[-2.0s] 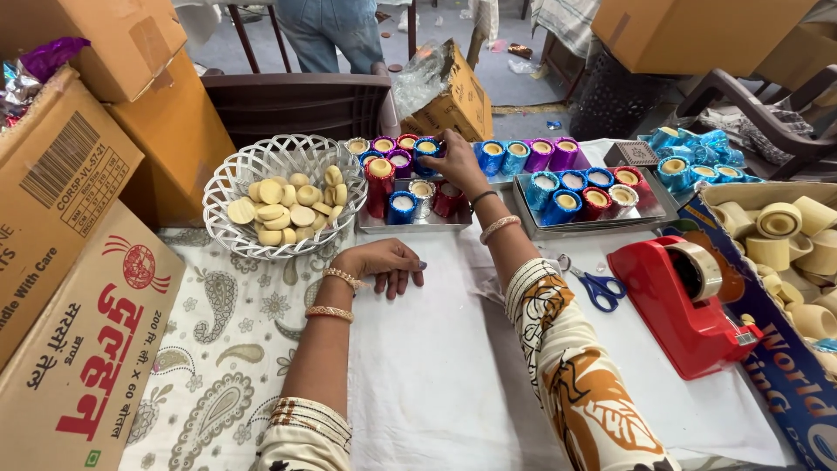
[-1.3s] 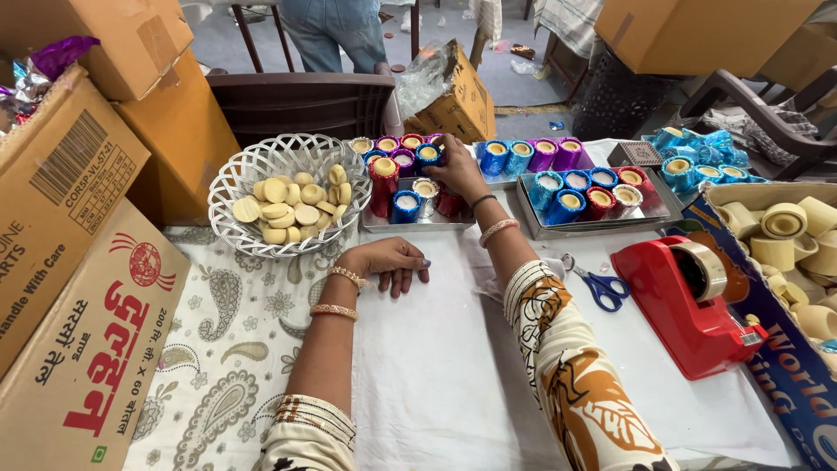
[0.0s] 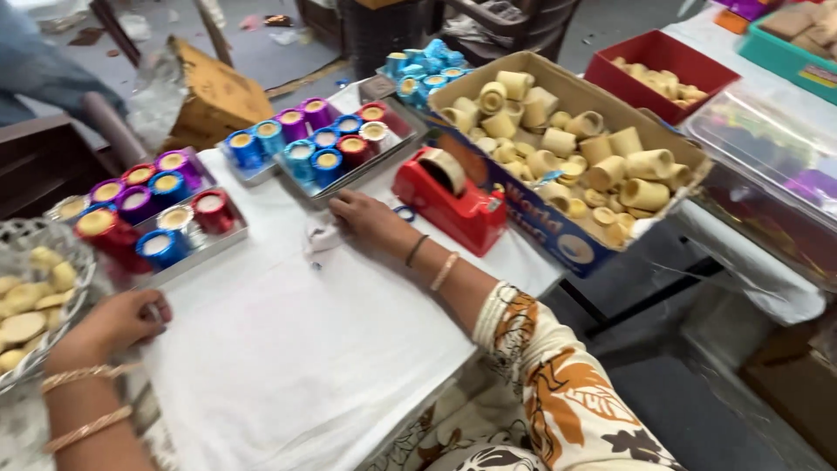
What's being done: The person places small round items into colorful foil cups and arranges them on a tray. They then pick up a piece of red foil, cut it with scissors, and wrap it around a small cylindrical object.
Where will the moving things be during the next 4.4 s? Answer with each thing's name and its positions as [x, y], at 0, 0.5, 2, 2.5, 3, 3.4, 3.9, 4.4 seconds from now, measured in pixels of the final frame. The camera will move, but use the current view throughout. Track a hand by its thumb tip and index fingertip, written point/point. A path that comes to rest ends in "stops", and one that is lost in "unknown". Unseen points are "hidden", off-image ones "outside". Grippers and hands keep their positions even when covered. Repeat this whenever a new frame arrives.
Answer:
small white cloth rag: [320, 237] [320, 237] [329, 237] [350, 223] [350, 223] [338, 230] [322, 241] [394, 196]
left hand: [160, 332]/[164, 321] [256, 277]/[253, 263] [295, 282]/[294, 268] [293, 281]/[276, 256] [280, 276]/[256, 245] [282, 275]/[257, 246] [269, 264]/[261, 250] [276, 268]/[264, 249]
right hand: [339, 226]/[341, 219] [289, 271]/[281, 246] [327, 213]/[328, 206] [369, 176]/[370, 167] [412, 149]/[406, 147] [351, 210]/[356, 197] [315, 270]/[308, 259] [421, 189]/[412, 177]

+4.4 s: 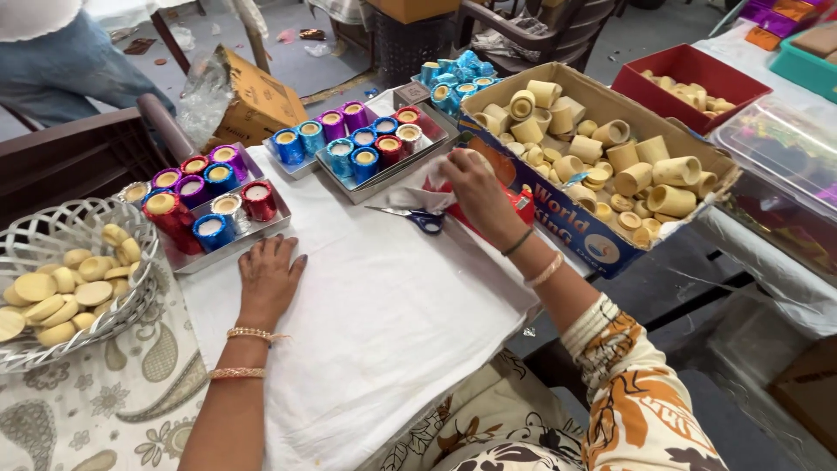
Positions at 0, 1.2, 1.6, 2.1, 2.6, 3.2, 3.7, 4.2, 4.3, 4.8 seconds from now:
small white cloth rag: [425, 191] [443, 241] [443, 241] [443, 241] [423, 233] [328, 234] [299, 230] [311, 216] [328, 230] [312, 234]
plain wooden cup: hidden hidden [584, 108] [343, 205] [293, 255] [282, 266] [279, 263] [289, 265] [283, 264] [279, 265]
left hand: [304, 259]/[295, 241] [304, 260]/[295, 241] [307, 258]/[298, 238] [331, 267]/[315, 222] [322, 266]/[299, 249] [311, 272]/[291, 245] [306, 273]/[292, 259] [314, 277]/[293, 255] [306, 275]/[283, 255] [304, 275]/[279, 254]
right hand: [448, 190]/[440, 178] [566, 169]/[576, 143] [561, 112]/[600, 94] [326, 217]/[339, 188] [419, 233]/[412, 231] [275, 251]/[265, 247] [270, 274]/[267, 261] [293, 225]/[292, 216] [309, 224]/[308, 214] [296, 240]/[293, 232]

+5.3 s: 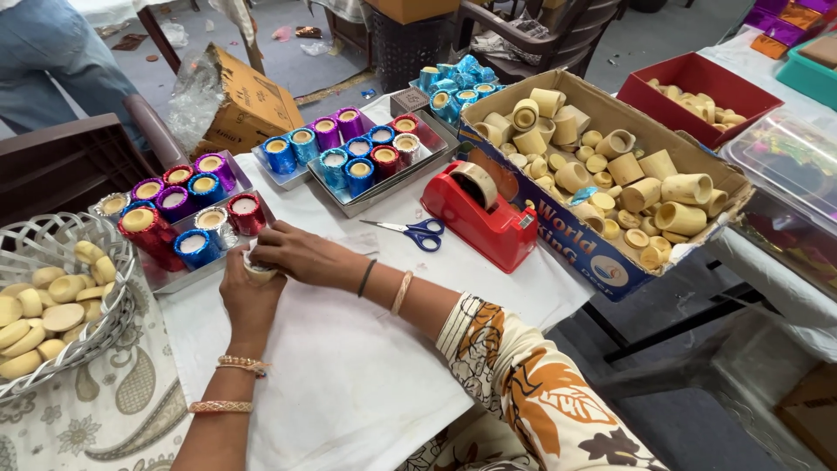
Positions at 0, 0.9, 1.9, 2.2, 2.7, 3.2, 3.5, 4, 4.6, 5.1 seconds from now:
small white cloth rag: [262, 258] [284, 252] [276, 254] [270, 266] [276, 252] [307, 265] [395, 215] [378, 228] [409, 218] [409, 218]
plain wooden cup: [260, 268] [275, 274] [255, 274] [278, 286] [250, 255] [266, 252] [258, 251] [272, 256] [276, 250] [280, 251]
left hand: [285, 270]/[253, 247] [309, 273]/[272, 246] [281, 264]/[248, 240] [282, 286]/[272, 236] [256, 253]/[238, 230] [293, 261]/[249, 226] [286, 257]/[254, 231] [296, 271]/[263, 229] [299, 265]/[265, 226] [301, 269]/[265, 222]
right hand: [271, 273]/[256, 264] [253, 266]/[254, 258] [242, 276]/[244, 263] [255, 245]/[257, 248] [254, 238]/[235, 218] [273, 228]/[276, 241] [357, 222]/[378, 215] [336, 223]/[339, 214] [301, 219]/[303, 215] [376, 93]/[378, 91]

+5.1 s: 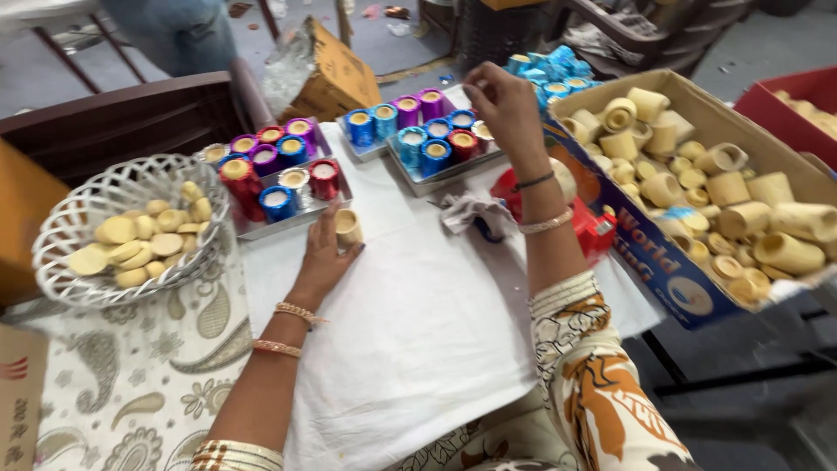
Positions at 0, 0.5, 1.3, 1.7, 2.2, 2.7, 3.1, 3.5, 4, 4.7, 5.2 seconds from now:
right hand: [467, 86]/[469, 84] [535, 82]/[545, 77] [603, 154]/[631, 102] [603, 152]/[631, 103] [601, 145]/[635, 112] [599, 163]/[643, 121] [598, 158]/[633, 123] [602, 147]/[630, 121] [623, 145]/[656, 104] [601, 180]/[608, 170] [586, 163]/[597, 172]

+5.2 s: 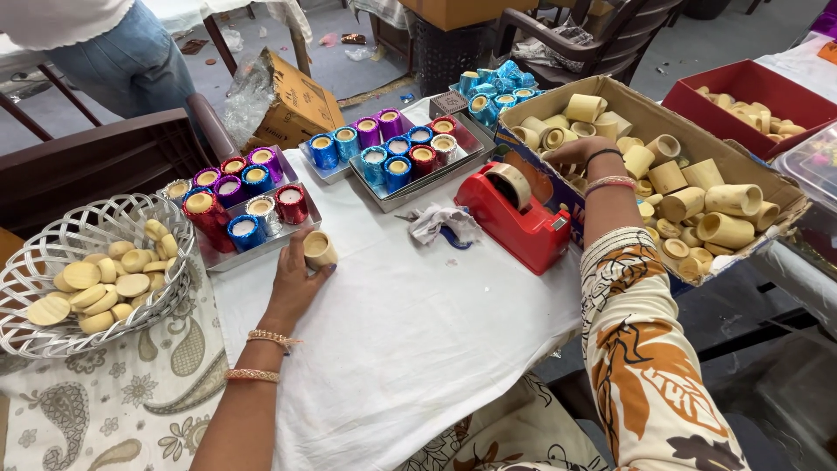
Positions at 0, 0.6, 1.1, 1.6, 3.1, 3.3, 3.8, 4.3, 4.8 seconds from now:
right hand: [544, 163]/[555, 171] [556, 169]/[563, 171] [560, 109]/[582, 109] [391, 128]/[393, 126] [328, 277]/[310, 238] stops

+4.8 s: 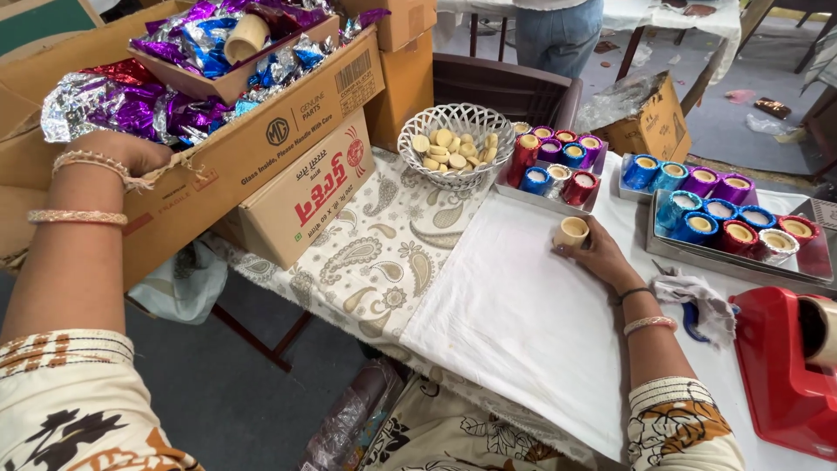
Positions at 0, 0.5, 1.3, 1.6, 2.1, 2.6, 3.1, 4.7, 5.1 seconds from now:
left hand: [171, 165]/[149, 178] [79, 93]/[86, 76] [155, 163]/[158, 170] [175, 137]/[182, 127] [235, 130]/[223, 149] [171, 126]/[167, 151] [129, 128]/[144, 157] unknown
right hand: [556, 252]/[569, 220] [559, 251]/[570, 220] [555, 251]/[568, 220] [556, 251]/[568, 221] [556, 250]/[571, 220] [555, 248]/[569, 218] [558, 249]/[570, 218] [579, 218]/[584, 205] [602, 204]/[599, 188]

